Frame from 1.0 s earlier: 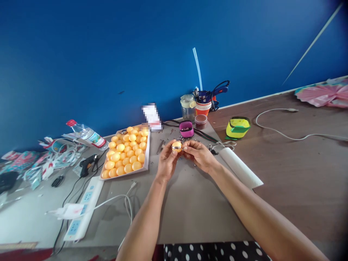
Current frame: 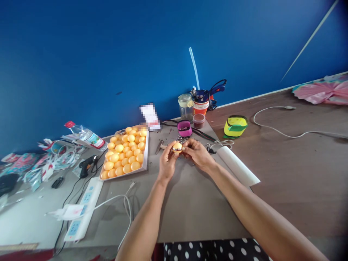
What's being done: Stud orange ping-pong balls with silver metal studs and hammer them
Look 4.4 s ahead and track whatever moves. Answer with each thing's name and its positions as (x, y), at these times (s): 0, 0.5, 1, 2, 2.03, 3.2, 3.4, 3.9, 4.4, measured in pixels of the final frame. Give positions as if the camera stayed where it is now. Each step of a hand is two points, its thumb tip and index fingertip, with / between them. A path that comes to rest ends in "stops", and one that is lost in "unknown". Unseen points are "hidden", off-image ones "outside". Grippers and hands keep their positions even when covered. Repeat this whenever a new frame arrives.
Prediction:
orange ping-pong ball with silver studs: (177, 146) (171, 146) (166, 146) (164, 147) (164, 147) (172, 146) stops
left hand: (177, 153)/(174, 143) (171, 149)/(169, 141) (167, 148)/(166, 142) (164, 148)/(164, 142) (164, 148)/(163, 142) (173, 150)/(171, 142) stops
right hand: (181, 148)/(185, 148) (182, 148)/(182, 148) (179, 159)/(176, 157) (176, 157)/(175, 158) (177, 156)/(175, 157) (179, 148)/(180, 149) stops

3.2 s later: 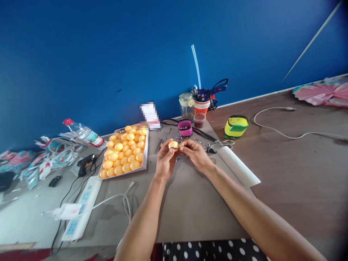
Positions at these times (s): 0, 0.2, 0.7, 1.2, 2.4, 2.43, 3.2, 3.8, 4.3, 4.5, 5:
orange ping-pong ball with silver studs: (173, 146) (174, 146) (173, 145) (173, 146) (168, 144) (167, 144) (165, 143) (169, 144) (172, 145) stops
left hand: (173, 150)/(171, 141) (174, 150)/(172, 141) (173, 150)/(172, 141) (175, 150)/(173, 142) (165, 146)/(165, 139) (165, 146)/(165, 139) (166, 147)/(162, 139) (166, 146)/(166, 140) (171, 148)/(168, 141) stops
right hand: (180, 147)/(181, 148) (180, 148)/(181, 149) (180, 148)/(180, 150) (180, 149)/(180, 150) (183, 148)/(180, 149) (182, 150)/(178, 150) (177, 157)/(175, 158) (182, 145)/(181, 143) (180, 147)/(181, 148) stops

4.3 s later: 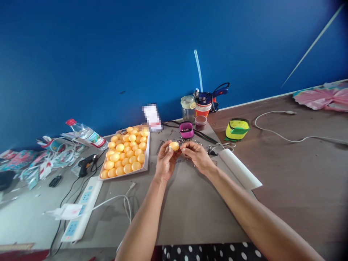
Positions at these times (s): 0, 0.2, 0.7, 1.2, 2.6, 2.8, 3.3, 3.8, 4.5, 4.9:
orange ping-pong ball with silver studs: (174, 146) (175, 146) (176, 147) (175, 146) (167, 144) (166, 144) (167, 144) (168, 145) (174, 146) (176, 147)
left hand: (173, 149)/(170, 142) (173, 149)/(170, 142) (174, 150)/(172, 142) (174, 149)/(172, 142) (165, 146)/(167, 142) (165, 146)/(166, 143) (166, 146)/(167, 143) (167, 147)/(167, 142) (172, 148)/(174, 143) (174, 149)/(175, 143)
right hand: (182, 149)/(182, 149) (182, 149)/(182, 149) (181, 149)/(182, 150) (181, 149)/(181, 150) (180, 158)/(176, 158) (178, 161)/(178, 163) (180, 159)/(181, 163) (184, 156)/(184, 156) (183, 149)/(184, 149) (181, 150)/(181, 151)

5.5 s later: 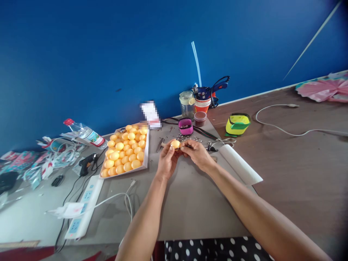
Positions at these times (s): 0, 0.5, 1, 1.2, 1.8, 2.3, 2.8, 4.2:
orange ping-pong ball with silver studs: (175, 144) (177, 145) (169, 142) (170, 143) (167, 142) (161, 142) stops
left hand: (174, 147)/(175, 141) (177, 147)/(177, 141) (165, 144)/(169, 140) (166, 144)/(170, 140) (164, 144)/(168, 141) (159, 143)/(162, 142) (157, 143)/(161, 142) (156, 143)/(159, 142)
right hand: (181, 148)/(181, 149) (182, 148)/(183, 148) (187, 153)/(185, 155) (185, 156)/(184, 158) (189, 147)/(185, 147) (189, 151)/(188, 149) (187, 147)/(184, 144) (198, 147)/(196, 147)

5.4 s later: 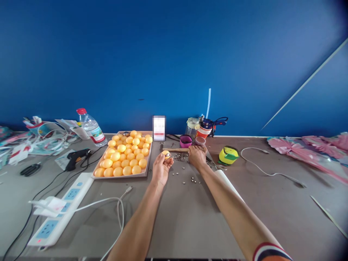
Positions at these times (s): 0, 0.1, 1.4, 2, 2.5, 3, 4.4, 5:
pile of silver metal studs: (182, 157) (182, 157) (177, 161) (177, 160) (176, 162) (172, 164) (178, 168) (178, 168)
right hand: (191, 151)/(189, 150) (190, 151)/(189, 149) (178, 165)/(182, 158) (179, 162)/(180, 156) (178, 156)/(177, 150) (173, 165)/(169, 162) (190, 162)/(187, 158) (193, 162)/(187, 160)

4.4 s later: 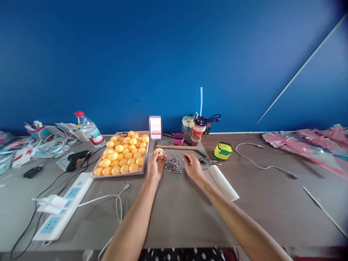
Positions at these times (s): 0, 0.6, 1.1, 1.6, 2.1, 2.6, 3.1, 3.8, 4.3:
orange ping-pong ball with silver studs: (159, 152) (162, 152) (167, 129) (155, 166) (156, 169) (152, 169) (154, 170) (163, 154) (164, 154)
left hand: (158, 151)/(160, 152) (161, 152)/(162, 152) (166, 128)/(167, 129) (154, 165)/(156, 165) (157, 168)/(153, 167) (149, 168)/(152, 168) (152, 169)/(155, 169) (159, 154)/(164, 155) (159, 153)/(165, 154)
right hand: (185, 159)/(183, 155) (188, 159)/(183, 157) (186, 160)/(182, 159) (185, 162)/(179, 160) (185, 160)/(180, 158) (184, 163)/(179, 160) (184, 168)/(180, 168) (184, 166)/(183, 165) (183, 161)/(183, 159)

